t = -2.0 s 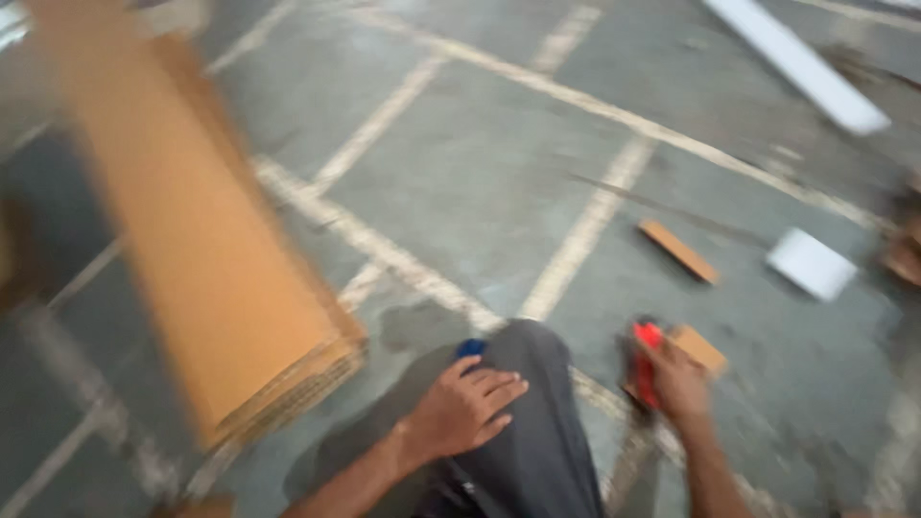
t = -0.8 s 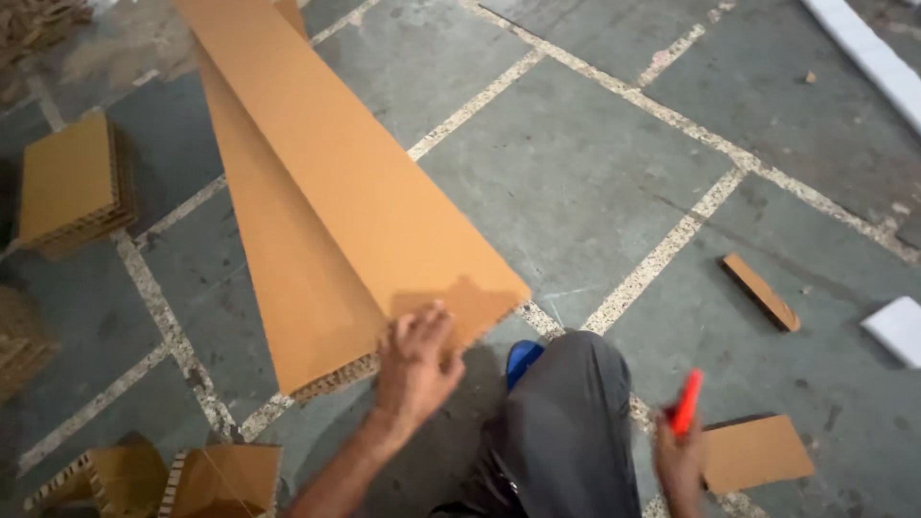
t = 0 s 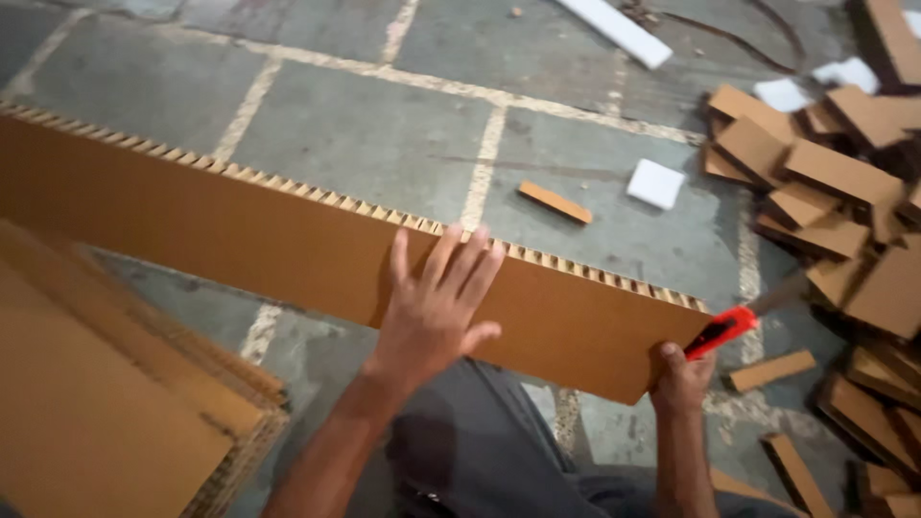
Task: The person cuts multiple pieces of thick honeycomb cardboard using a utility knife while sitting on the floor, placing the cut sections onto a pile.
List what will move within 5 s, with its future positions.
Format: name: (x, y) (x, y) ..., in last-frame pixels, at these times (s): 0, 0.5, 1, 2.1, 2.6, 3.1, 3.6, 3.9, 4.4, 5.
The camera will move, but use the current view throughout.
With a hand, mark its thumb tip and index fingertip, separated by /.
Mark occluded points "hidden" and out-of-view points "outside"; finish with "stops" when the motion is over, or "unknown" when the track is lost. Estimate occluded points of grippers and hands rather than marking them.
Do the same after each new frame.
red utility knife: (724, 329) (679, 365) (647, 341) (654, 316) (620, 325) (667, 349) (622, 296) (624, 294) (624, 285) (592, 331)
long honeycomb cardboard strip: (345, 259) (421, 216) (390, 227) (453, 226) (428, 220) (419, 223) (427, 221) (428, 220) (433, 220) (405, 212)
left hand: (493, 326)/(495, 249) (554, 276)/(561, 253) (552, 284)/(549, 262) (595, 278)/(595, 256) (552, 268)/(554, 245) (567, 273)/(561, 252) (582, 268)/(578, 248) stops
right hand: (664, 336)/(668, 331) (667, 351)/(659, 352) (615, 343)/(615, 334) (634, 346)/(661, 315) (589, 334)/(636, 327) (644, 356)/(682, 349) (607, 328)/(628, 296) (606, 327)/(628, 295) (607, 320)/(629, 287) (583, 373)/(597, 338)

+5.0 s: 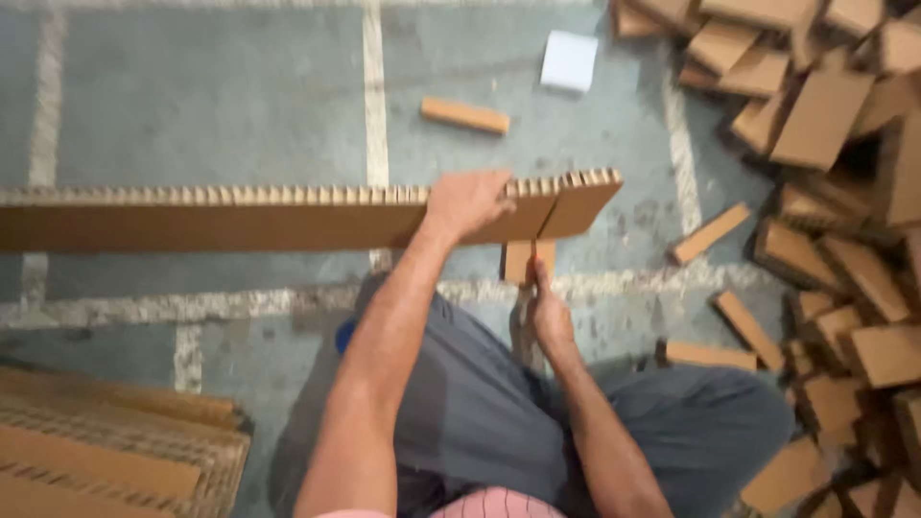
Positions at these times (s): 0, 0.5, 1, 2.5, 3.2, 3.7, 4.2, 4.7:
red utility knife: (535, 262) (674, 263) (568, 224) (636, 270) (556, 226) (544, 239) (693, 281) (565, 226)
long honeycomb cardboard strip: (281, 217) (269, 225) (297, 213) (247, 215) (302, 214) (310, 215) (252, 229) (304, 222)
cut honeycomb cardboard block: (580, 204) (736, 107) stops
cut honeycomb cardboard block: hidden hidden hidden (660, 158) (713, 203) stops
cut honeycomb cardboard block: hidden hidden hidden hidden hidden hidden (652, 284) (713, 307)
left hand: (513, 215)/(501, 194) (487, 222)/(478, 196) (519, 209)/(510, 186) (475, 213)/(477, 184) (521, 208)/(512, 183) (521, 208)/(513, 182) (463, 224)/(463, 197) (523, 210)/(512, 187)
right hand: (537, 306)/(542, 268) (651, 288)/(693, 257) (558, 269)/(574, 226) (610, 272)/(631, 248) (547, 269)/(562, 227) (538, 281)/(550, 239) (654, 283)/(685, 264) (556, 270)/(575, 228)

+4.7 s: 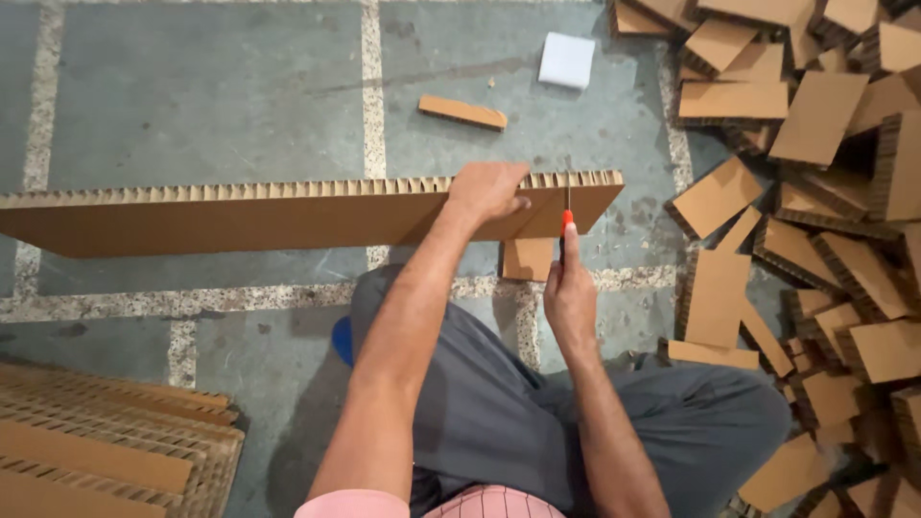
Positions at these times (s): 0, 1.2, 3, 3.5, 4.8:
red utility knife: (567, 223) (612, 266) hidden hidden (547, 256)
long honeycomb cardboard strip: (309, 216) (252, 225) hidden (334, 217) (338, 213)
cut honeycomb cardboard block: hidden (635, 267) hidden hidden (732, 276)
left hand: (526, 207)/(515, 184) (480, 215)/(481, 189) unknown
right hand: (557, 267)/(577, 224) (603, 277)/(604, 271) unknown

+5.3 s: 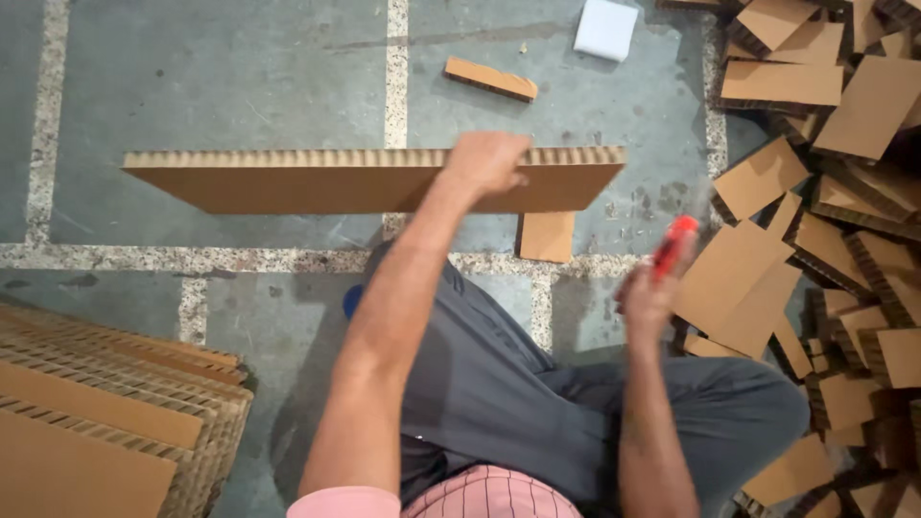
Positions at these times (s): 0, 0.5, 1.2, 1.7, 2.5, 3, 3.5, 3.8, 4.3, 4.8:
red utility knife: (672, 249) (588, 200) (560, 246) (709, 241) (583, 191) (698, 241) (601, 208) (589, 199) (582, 194) (596, 245)
long honeycomb cardboard strip: (374, 180) (404, 181) (377, 191) (395, 178) (437, 182) (400, 183) (461, 182) (466, 181) (461, 189) (425, 183)
cut honeycomb cardboard block: hidden hidden (614, 188) (721, 167) stops
left hand: (518, 181)/(513, 153) (555, 181)/(547, 153) (552, 182)/(546, 156) (506, 180)/(500, 152) (542, 179)/(538, 152) (512, 184)/(512, 153) (544, 186)/(542, 158) stops
right hand: (655, 260)/(702, 233) (576, 244)/(598, 199) (562, 279)/(567, 236) (680, 258)/(694, 255) (568, 238)/(589, 195) (664, 256)/(679, 238) (587, 250)/(612, 209) (576, 243)/(596, 198) (572, 238)/(592, 190) (594, 261)/(614, 227)

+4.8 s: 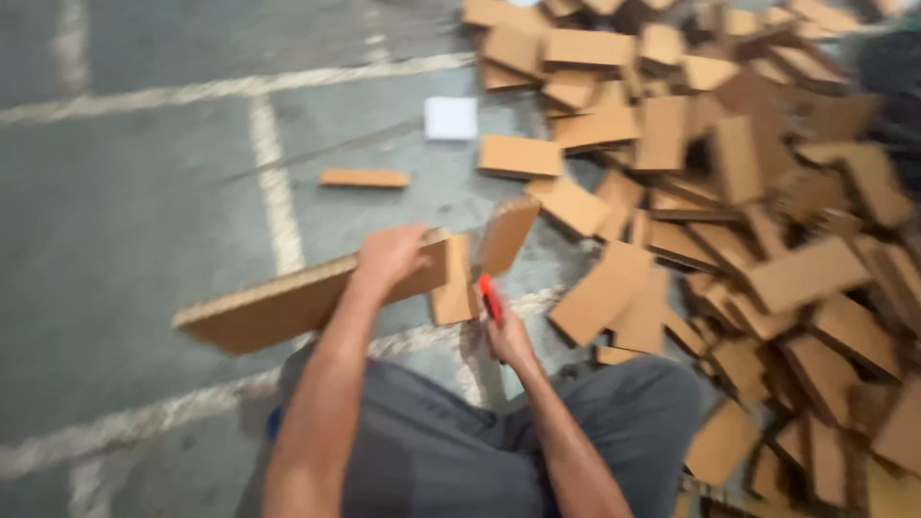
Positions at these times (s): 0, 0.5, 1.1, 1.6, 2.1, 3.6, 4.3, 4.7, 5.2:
red utility knife: (491, 298) (545, 293) (519, 291) (530, 301) (570, 287) (467, 263) (460, 250) (462, 275) (597, 272)
long honeycomb cardboard strip: (317, 295) (336, 300) (361, 286) (364, 287) (364, 289) (390, 266) (390, 269) (388, 267) (364, 277)
cut honeycomb cardboard block: (508, 236) (662, 208) stops
left hand: (427, 261)/(417, 236) (441, 269)/(420, 248) (445, 267)/(424, 241) (445, 267)/(425, 244) (444, 270)/(424, 249) (434, 256)/(426, 231) (430, 257)/(423, 232) stops
right hand: (495, 312)/(499, 279) (538, 312)/(556, 277) (522, 320)/(523, 281) (535, 319)/(536, 309) (559, 298)/(565, 293) (471, 304)/(473, 264) (465, 291)/(467, 248) (469, 320)/(468, 281) (576, 277)/(607, 258)

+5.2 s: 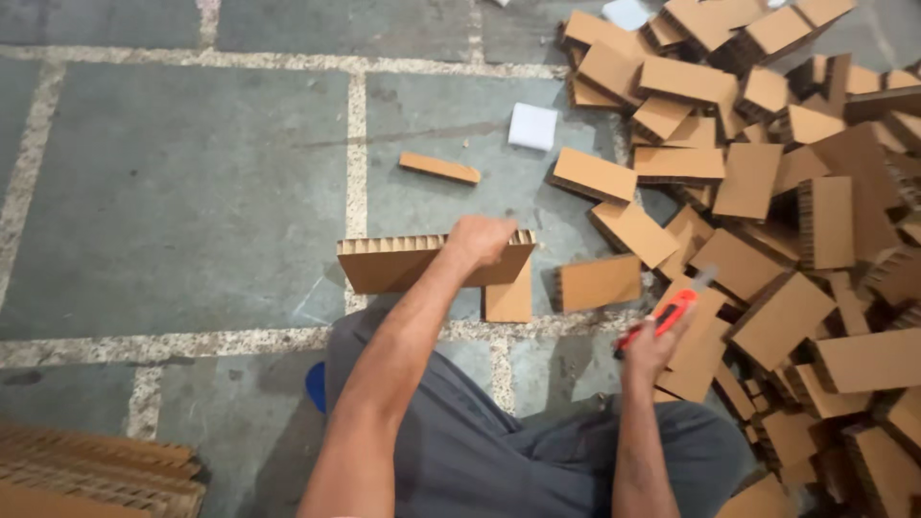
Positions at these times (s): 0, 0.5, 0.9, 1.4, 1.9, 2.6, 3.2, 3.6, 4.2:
red utility knife: (665, 315) (573, 310) (628, 309) (612, 306) (540, 266) (517, 295) (627, 321) (606, 314) (540, 266)
long honeycomb cardboard strip: (435, 262) (475, 251) (467, 250) (492, 259) (493, 255) (461, 255) (467, 262) (506, 257) (522, 251)
cut honeycomb cardboard block: (599, 282) (599, 282) (655, 271) (698, 285) stops
cut honeycomb cardboard block: hidden hidden hidden hidden hidden (553, 251) (777, 125) stops
left hand: (501, 253)/(508, 232) (483, 256)/(479, 227) (477, 254)/(469, 225) (502, 257)/(504, 234) (501, 256)/(504, 231) (498, 246)/(502, 223) (505, 261)/(506, 237) (518, 268)/(522, 235) (501, 253)/(500, 233)
right hand: (641, 315)/(678, 304) (570, 337)/(578, 302) (612, 332)/(638, 302) (592, 323)/(625, 294) (534, 306)/(548, 266) (519, 331)/(523, 290) (609, 330)/(646, 307) (590, 328)/(623, 301) (532, 305)/(548, 266)

